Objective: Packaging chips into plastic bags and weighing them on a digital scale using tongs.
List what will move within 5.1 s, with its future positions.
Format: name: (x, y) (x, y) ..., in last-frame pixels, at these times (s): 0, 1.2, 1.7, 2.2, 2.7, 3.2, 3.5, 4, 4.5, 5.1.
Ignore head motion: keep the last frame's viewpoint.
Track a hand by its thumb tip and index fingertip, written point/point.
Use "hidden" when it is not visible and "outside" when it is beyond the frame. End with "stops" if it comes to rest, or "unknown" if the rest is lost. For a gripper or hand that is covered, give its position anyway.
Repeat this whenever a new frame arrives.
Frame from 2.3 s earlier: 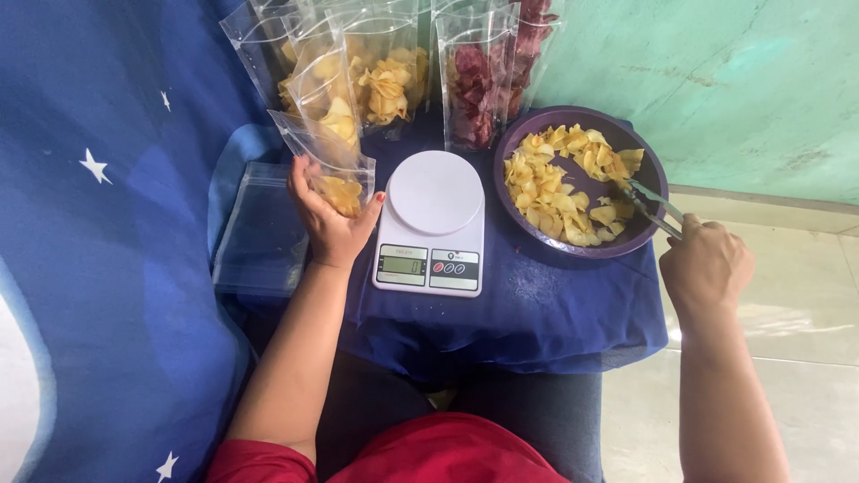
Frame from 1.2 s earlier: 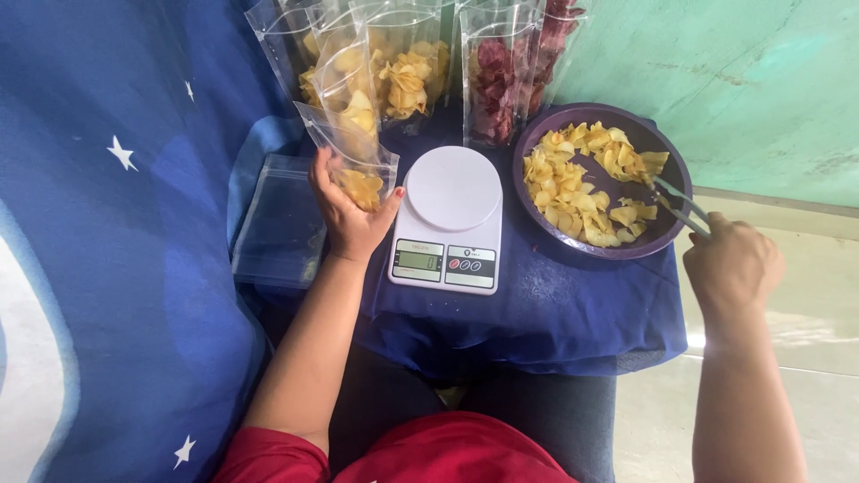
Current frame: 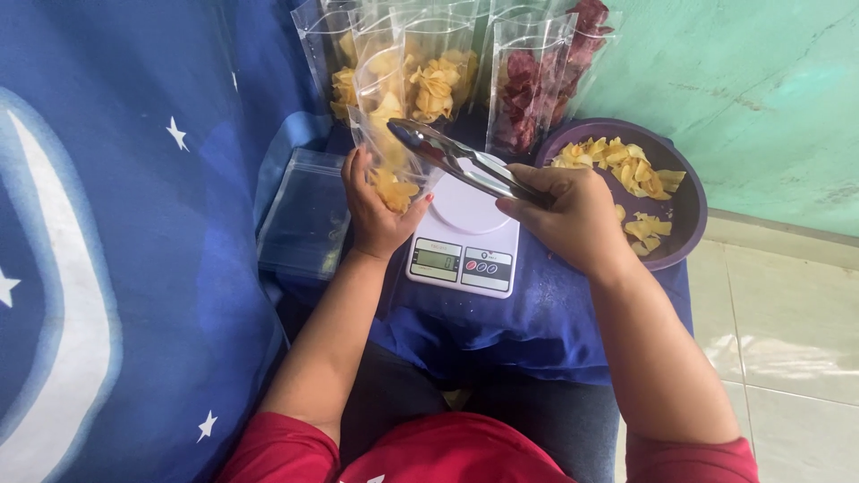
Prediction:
metal tongs: (470, 164) (666, 210) (666, 203) (679, 200) (688, 190) (689, 202) (694, 215) (683, 206) (687, 218) (700, 203)
large curled orange chip: hidden hidden hidden (645, 168) (654, 162) (650, 179) (650, 179) (650, 179) (650, 179) (651, 149)
right hand: (503, 201)/(510, 168) (698, 250)/(699, 233) (698, 240)/(695, 221) (691, 233)/(693, 222) (699, 223)/(700, 212) (697, 231)/(704, 222) (700, 240)/(714, 257) (701, 238)/(697, 237) (711, 247)/(706, 249) (726, 245)/(715, 236)

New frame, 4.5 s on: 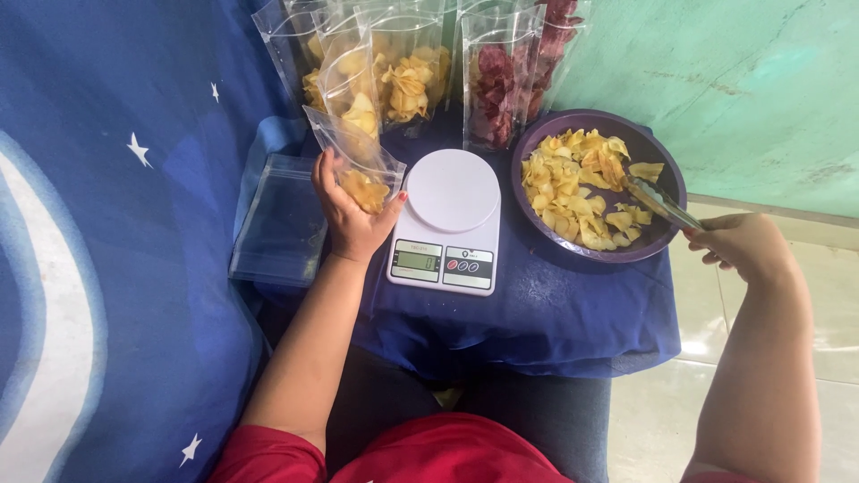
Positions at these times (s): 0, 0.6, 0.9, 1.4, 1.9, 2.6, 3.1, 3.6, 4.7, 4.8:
metal tongs: (666, 207) (677, 192) (655, 172) (552, 182) (549, 186) (528, 177) (513, 189) (513, 185) (511, 136) (510, 140)
clear pouch of yellow chips: (358, 162) (366, 166) (377, 174) (384, 176) (383, 175) (383, 175) (388, 179) (388, 178) (392, 170) (392, 170)
large curled orange chip: (611, 169) (620, 141) (572, 107) (411, 130) (403, 142) (379, 146) (383, 165) (375, 148) (386, 157) (404, 158)
left hand: (404, 194)/(329, 154) (403, 196)/(333, 158) (410, 204)/(344, 161) (411, 199)/(345, 165) (410, 193)/(345, 165) (408, 190)/(350, 166) (422, 204)/(350, 168) (420, 203)/(350, 166) (426, 198)/(357, 158) (424, 199)/(357, 158)
right hand: (690, 235)/(686, 237) (703, 233)/(694, 224) (682, 215)/(680, 200) (593, 220)/(593, 183) (591, 226)/(590, 188) (572, 207)/(613, 215) (554, 212)/(582, 222) (562, 218)/(573, 222) (553, 183)/(575, 169) (543, 181)/(567, 163)

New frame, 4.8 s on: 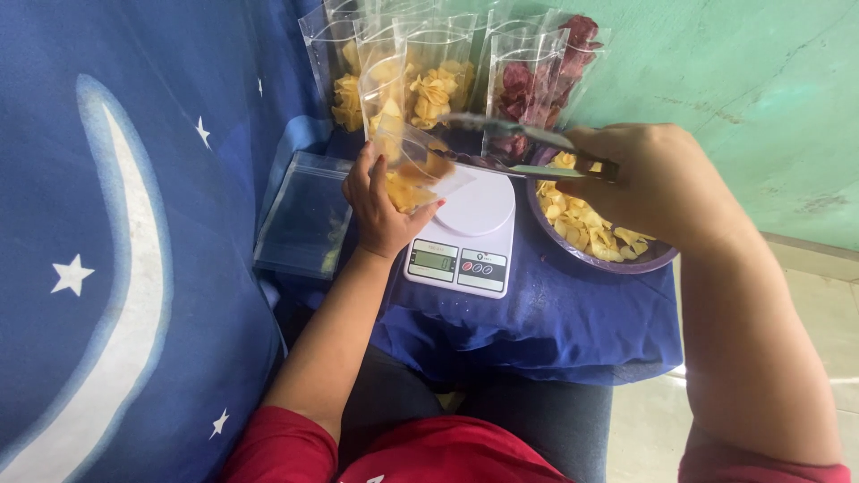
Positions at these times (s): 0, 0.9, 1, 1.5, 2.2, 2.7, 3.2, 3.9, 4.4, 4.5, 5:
metal tongs: (534, 149) (611, 154) (620, 168) (613, 184) (608, 183) (612, 180) (533, 161) (537, 159) (549, 163) (554, 169) (534, 199)
clear pouch of yellow chips: (416, 172) (383, 167) (388, 161) (364, 181) (393, 155) (394, 151) (415, 162) (419, 165) (427, 169) (431, 174) (446, 187)
large curled orange chip: (431, 161) (383, 185) (389, 176) (368, 189) (392, 162) (392, 156) (421, 176) (430, 181) (438, 183) (444, 186) (457, 211)
left hand: (444, 201)/(384, 158) (431, 199)/(343, 157) (438, 203)/(345, 153) (409, 185)/(326, 160) (423, 196)/(347, 156) (419, 196)/(352, 154) (412, 197)/(367, 165) (418, 196)/(373, 166) (420, 199)/(380, 167) (422, 199)/(387, 168) (426, 207)/(404, 171)
right hand: (564, 188)/(587, 173) (608, 204)/(623, 198) (608, 209)/(630, 192) (601, 221)/(634, 202) (599, 219)/(633, 202) (604, 219)/(636, 200) (576, 199)/(597, 201) (580, 188)/(580, 151) (594, 191)/(593, 153) (596, 190)/(615, 190) (573, 219)/(572, 205)

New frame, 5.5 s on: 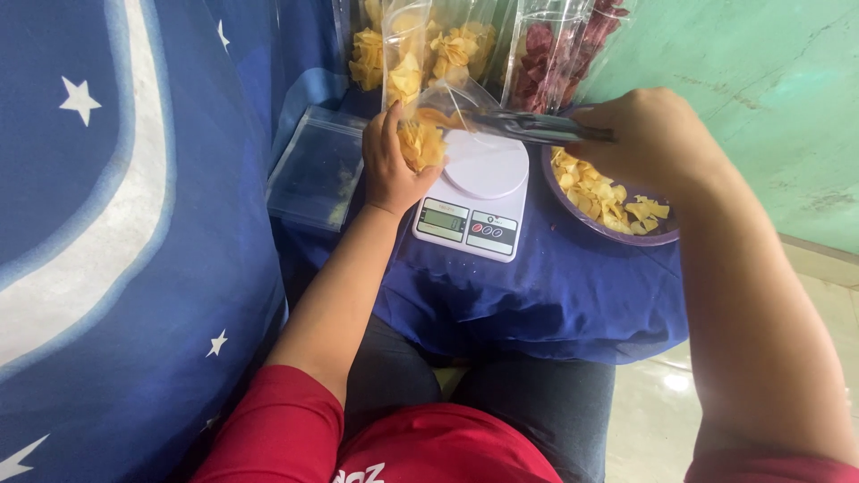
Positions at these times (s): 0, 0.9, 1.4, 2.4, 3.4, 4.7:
metal tongs: (534, 126) (531, 140) (546, 141) (540, 166) (561, 181) (557, 193)
clear pouch of yellow chips: (443, 126) (454, 135) (456, 132) (473, 153) (426, 72) (489, 111)
large curled orange chip: (439, 118) (454, 136) (459, 130) (453, 151) (435, 101) (492, 114)
left hand: (442, 154)/(397, 108) (450, 162)/(410, 113) (450, 167)/(409, 111) (464, 176)/(431, 114) (470, 121)/(400, 102) (380, 138)/(376, 127)
right hand: (579, 148)/(568, 145) (583, 156)/(582, 160) (587, 156)/(588, 164) (581, 175)/(575, 186) (568, 235)/(582, 223) (556, 235)/(582, 214)

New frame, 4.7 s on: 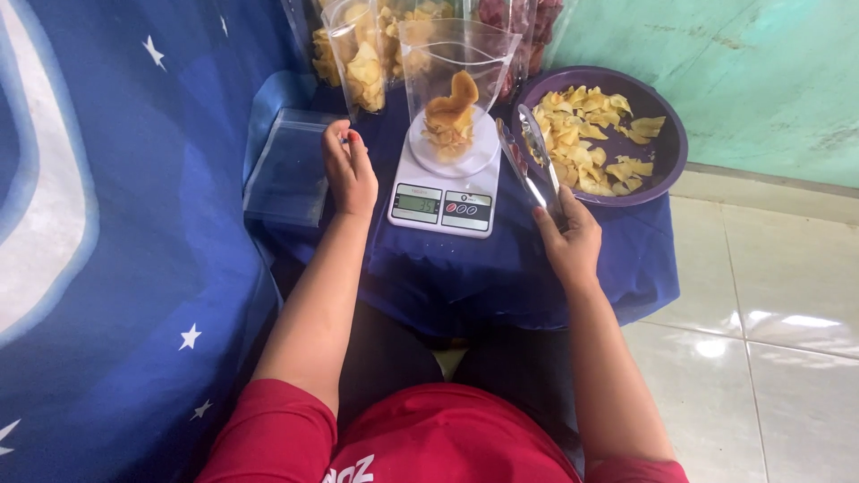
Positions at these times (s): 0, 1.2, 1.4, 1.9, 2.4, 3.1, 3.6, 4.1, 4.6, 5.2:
metal tongs: (533, 168) (528, 169) (527, 165) (524, 172) (522, 176) (523, 180) (520, 181) (519, 179) (515, 182) (487, 197)
clear pouch of yellow chips: (454, 94) (457, 89) (458, 83) (311, 55) (272, 14) (315, 34) stops
clear pouch of yellow chips: (318, 43) (318, 43) (318, 43) (318, 43) (318, 43) (318, 43) outside outside (348, 113) (432, 157)
large curled orange chip: (458, 97) (462, 89) (464, 88) (326, 50) (284, 18) (324, 57) stops
left hand: (349, 135)/(346, 125) (455, 161)/(417, 103) (470, 158)/(432, 100) (373, 113)/(337, 90) (318, 72)/(290, 45) (306, 75)/(302, 65) (293, 61)/(296, 56) (254, 58)/(256, 57) (341, 191)/(342, 197) (440, 217)/(422, 121)
right hand: (536, 210)/(562, 186) (532, 212)/(557, 187) (534, 212)/(557, 188) (531, 215)/(554, 190) (530, 219)/(551, 192) (532, 219)/(544, 191) (532, 222)/(547, 193) (533, 220)/(543, 190) (527, 220)/(546, 192) (506, 228)/(516, 195)

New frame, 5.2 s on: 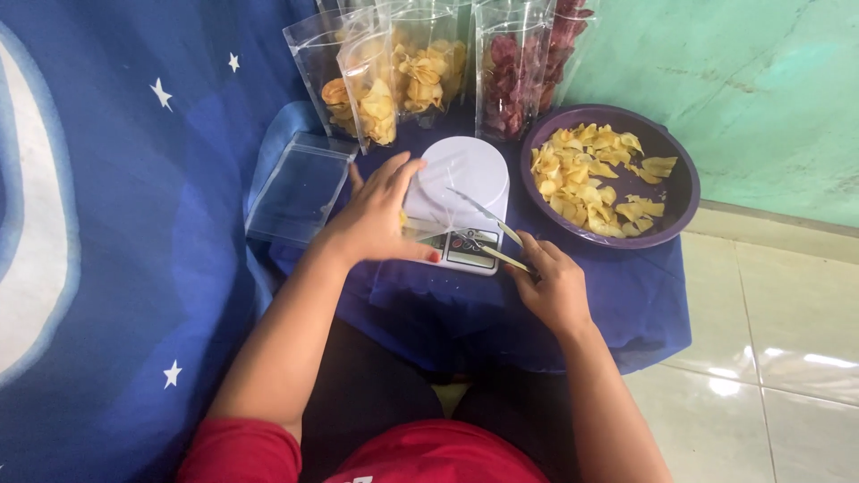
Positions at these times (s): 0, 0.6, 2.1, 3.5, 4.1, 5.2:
metal tongs: (490, 235) (649, 199) (678, 181) (518, 191) (694, 149) (644, 184)
clear pouch of yellow chips: (427, 215) (415, 180) (414, 164) stops
small pale yellow chip: hidden hidden (653, 166) (453, 168) (411, 176) (417, 179)
left hand: (439, 257)/(425, 161) (425, 225)/(427, 149) (455, 204)/(430, 139) (456, 203)/(430, 138) (445, 196)/(410, 135) (450, 199)/(419, 141)
right hand: (508, 266)/(519, 234) (650, 237)/(675, 220) (697, 211)/(709, 215) (578, 222)/(561, 203) (655, 226)/(681, 202) (657, 211)/(671, 217)

